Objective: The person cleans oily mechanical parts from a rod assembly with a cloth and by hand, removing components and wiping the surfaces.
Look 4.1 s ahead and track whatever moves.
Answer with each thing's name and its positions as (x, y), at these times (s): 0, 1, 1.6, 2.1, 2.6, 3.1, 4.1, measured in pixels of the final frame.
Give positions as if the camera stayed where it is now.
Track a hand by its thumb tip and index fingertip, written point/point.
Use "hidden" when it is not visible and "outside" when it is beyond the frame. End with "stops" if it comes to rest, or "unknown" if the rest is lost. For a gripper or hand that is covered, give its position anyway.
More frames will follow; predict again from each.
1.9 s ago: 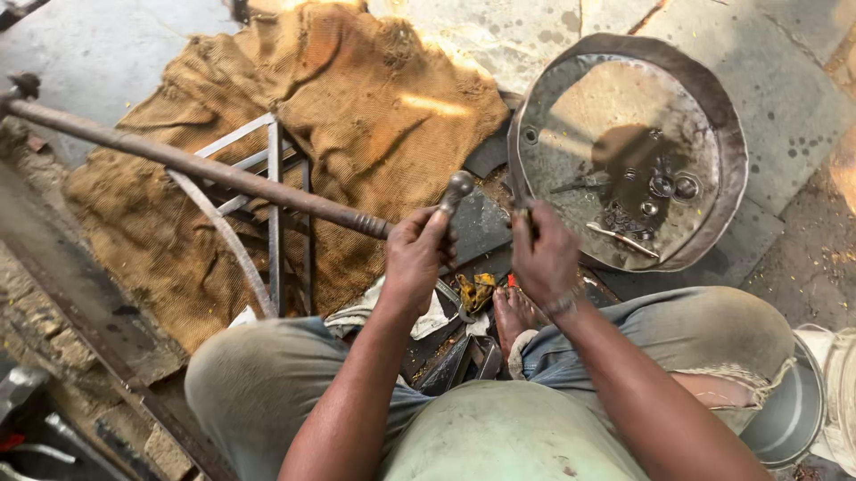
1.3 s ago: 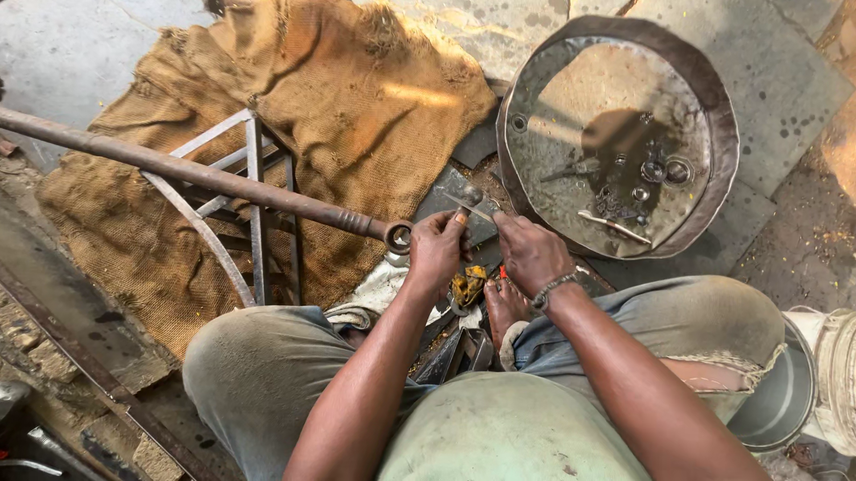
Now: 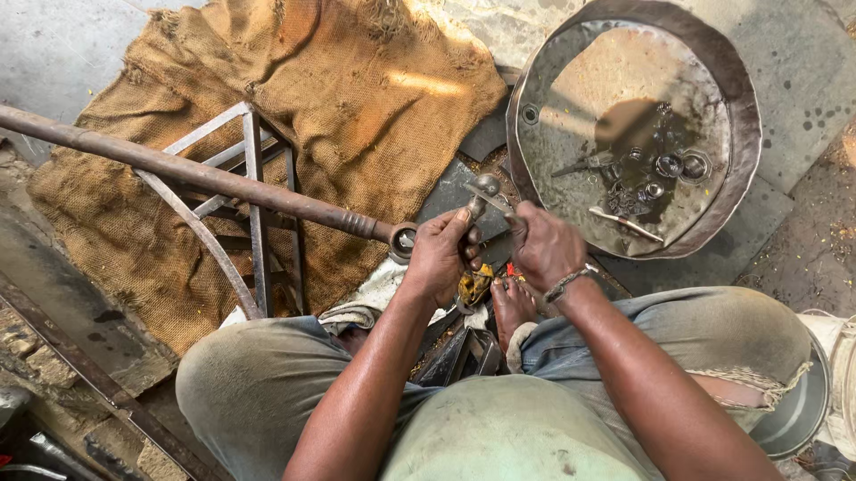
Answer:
metal ball stud: (477, 204) (468, 203) (468, 203) (470, 203) (477, 210) (491, 218) (476, 207)
small knife with yellow handle: (502, 206) (500, 217) (508, 231) (507, 205) (548, 151) (526, 175) (490, 201)
left hand: (464, 213)/(477, 216) (465, 218)/(460, 195) (454, 214)/(466, 219) (447, 210)/(473, 221) (455, 213)/(484, 230) (489, 237)/(493, 229) (471, 218)/(481, 210)
right hand: (508, 215)/(520, 228) (512, 209)/(522, 225) (517, 206)/(515, 220) (523, 197)/(521, 211) (545, 176)/(522, 178) (503, 200)/(497, 193) (505, 207)/(525, 211)

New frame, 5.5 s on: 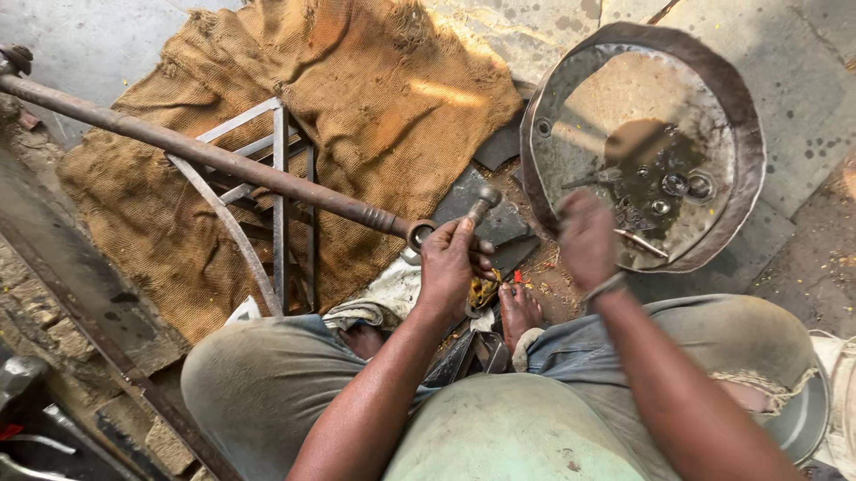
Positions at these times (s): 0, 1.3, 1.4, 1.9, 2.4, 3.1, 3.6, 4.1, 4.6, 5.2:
metal ball stud: (477, 212) (478, 210) (478, 211) (471, 204) (465, 212) (466, 211) (464, 208) (482, 258) (479, 281) (466, 265)
small knife with yellow handle: (546, 214) (505, 224) (493, 207) (493, 204) (484, 212) (481, 219) (473, 198) (492, 277) (497, 283) (489, 273)
left hand: (468, 220)/(482, 225) (471, 223)/(479, 213) (472, 224)/(476, 209) (465, 227)/(462, 202) (462, 229)/(456, 204) (459, 223)/(458, 204) (449, 220)/(453, 214) (468, 259)/(490, 256) (469, 286)/(489, 275) (465, 279)/(468, 254)
right hand: (577, 191)/(557, 211) (520, 219)/(531, 230) (508, 221)/(519, 228) (500, 220)/(510, 231) (503, 218)/(511, 230) (490, 222)/(491, 229) (481, 210)/(486, 224) (505, 277)/(504, 275) (504, 303)/(510, 292) (494, 290)/(503, 280)

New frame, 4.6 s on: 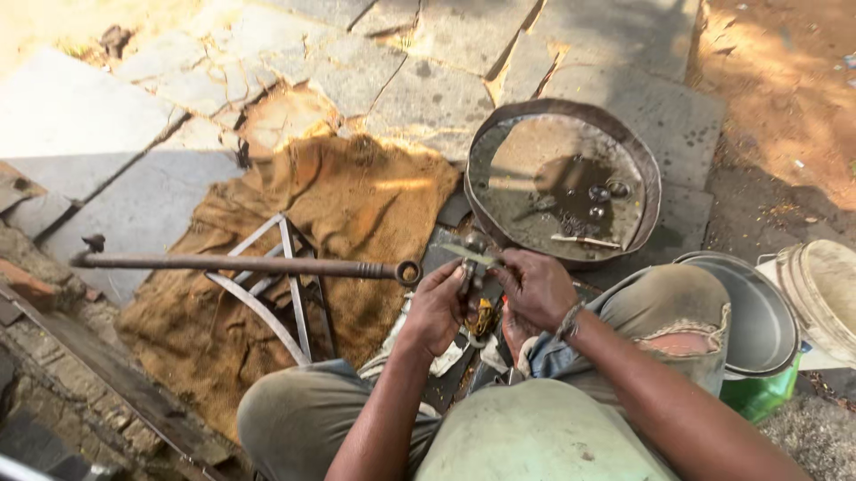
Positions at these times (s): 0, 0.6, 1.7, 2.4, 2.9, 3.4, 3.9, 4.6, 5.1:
metal ball stud: (469, 265) (459, 263) (459, 259) (460, 258) (464, 255) (456, 253) stops
small knife with yellow handle: (481, 258) (476, 257) (498, 220) (476, 250) (488, 224) (475, 256) (479, 242) (483, 247) (477, 236)
left hand: (461, 270)/(477, 259) (460, 272)/(459, 255) (446, 264)/(460, 266) (445, 262)/(461, 268) (456, 264)/(465, 256) (458, 267)/(454, 254) (457, 266)/(448, 253) stops
right hand: (492, 270)/(496, 264) (483, 268)/(490, 262) (502, 236)/(504, 236) (491, 254)/(498, 249) (489, 243)/(501, 240) (485, 259)/(493, 257) (491, 251)/(500, 252) (494, 250)/(504, 263) (489, 249)/(493, 251)

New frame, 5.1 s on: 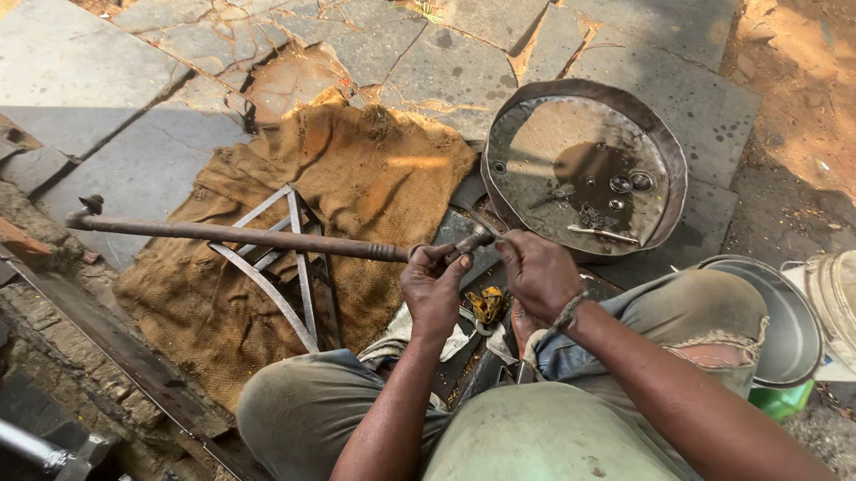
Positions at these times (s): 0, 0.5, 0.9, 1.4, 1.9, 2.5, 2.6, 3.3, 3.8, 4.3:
metal ball stud: (465, 246) (469, 248) (463, 249) (465, 249) (468, 247) (469, 250) (470, 252) (486, 254) (486, 252) (469, 252)
small knife with yellow handle: (491, 230) (519, 218) (508, 224) (505, 217) (489, 252) (507, 229) (511, 224) (509, 205) (494, 243) (483, 259)
left hand: (466, 258)/(455, 251) (464, 260)/(454, 258) (450, 256)/(447, 260) (455, 259)/(461, 256) (460, 259)/(464, 251) (451, 257)/(458, 258) (448, 257)/(458, 261) (470, 264)/(482, 257) (481, 266)/(487, 259) (467, 265)/(464, 254)
right hand: (503, 244)/(506, 246) (512, 246)/(524, 260) (509, 242)/(517, 251) (508, 232)/(515, 244) (496, 251)/(513, 255) (516, 239)/(525, 250) (509, 242)/(514, 248) (511, 238)/(498, 237) (521, 255)/(521, 265) (509, 264)/(521, 272)

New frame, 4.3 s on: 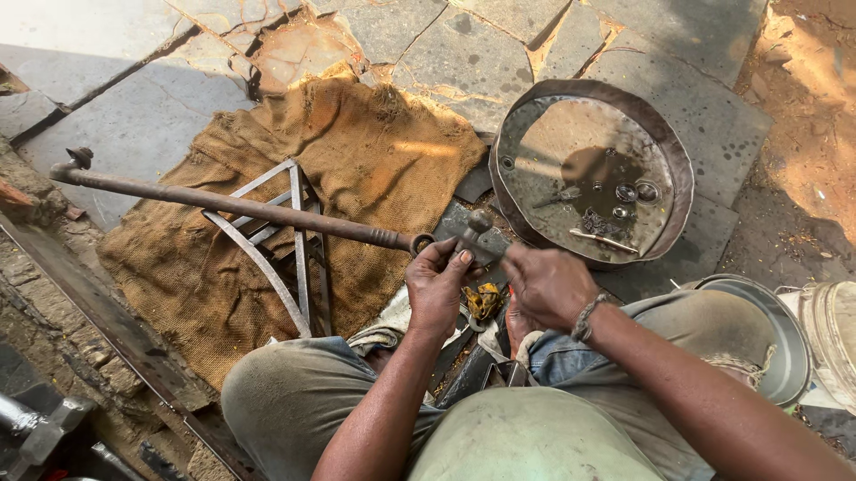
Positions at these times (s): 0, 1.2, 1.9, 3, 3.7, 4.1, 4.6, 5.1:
metal ball stud: (468, 239) (482, 252) (483, 256) (392, 221) (414, 222) (430, 228) (456, 231) (467, 255)
small knife with yellow handle: (494, 251) (512, 217) (526, 238) (469, 237) (436, 239) hidden hidden hidden
small grey cleaning rag: (490, 342) (490, 342) (490, 342) (490, 342) (488, 308) (491, 297) (514, 231) (596, 190)
left hand: (465, 253)/(462, 241) (462, 249)/(479, 259) (465, 250)/(476, 268) (384, 227)/(397, 234) (407, 229)/(415, 235) (423, 237)/(430, 242) (458, 247)/(468, 248) (481, 269)/(483, 266)
right hand: (509, 255)/(520, 263) (529, 238)/(535, 244) (516, 256)/(521, 256) (479, 283)/(481, 286) (492, 333)/(487, 327) (496, 293)/(496, 294) (523, 236)/(523, 238) (594, 213)/(591, 212)

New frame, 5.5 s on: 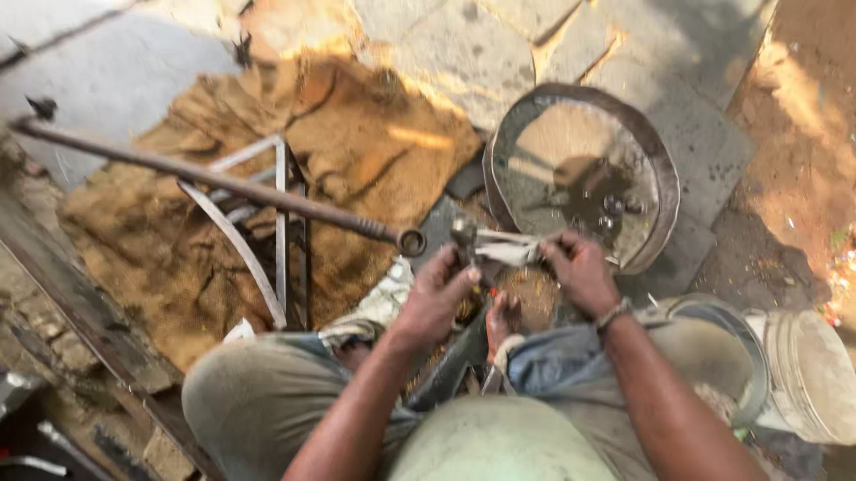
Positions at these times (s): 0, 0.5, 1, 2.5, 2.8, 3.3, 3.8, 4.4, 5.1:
metal ball stud: (465, 244) (448, 253) (436, 245) (489, 282) (491, 288) (498, 285) (427, 268) (445, 281) (421, 267)
small grey cleaning rag: (508, 249) (486, 259) (478, 282) (499, 298) (498, 303) (498, 330) (458, 291) (484, 288) (439, 294)
left hand: (476, 272)/(480, 264) (482, 272)/(470, 269) (462, 268)/(457, 261) (489, 277)/(487, 283) (491, 277)/(488, 296) (495, 288)/(488, 287) (386, 240)/(416, 245) (394, 221)/(432, 251) (360, 213)/(405, 241)
right hand: (542, 255)/(539, 257) (505, 269)/(508, 264) (509, 269)/(499, 274) (507, 278)/(510, 276) (507, 285)/(508, 285) (509, 265)/(495, 288) (460, 280)/(464, 283) (497, 260)/(486, 266) (441, 264)/(431, 272)

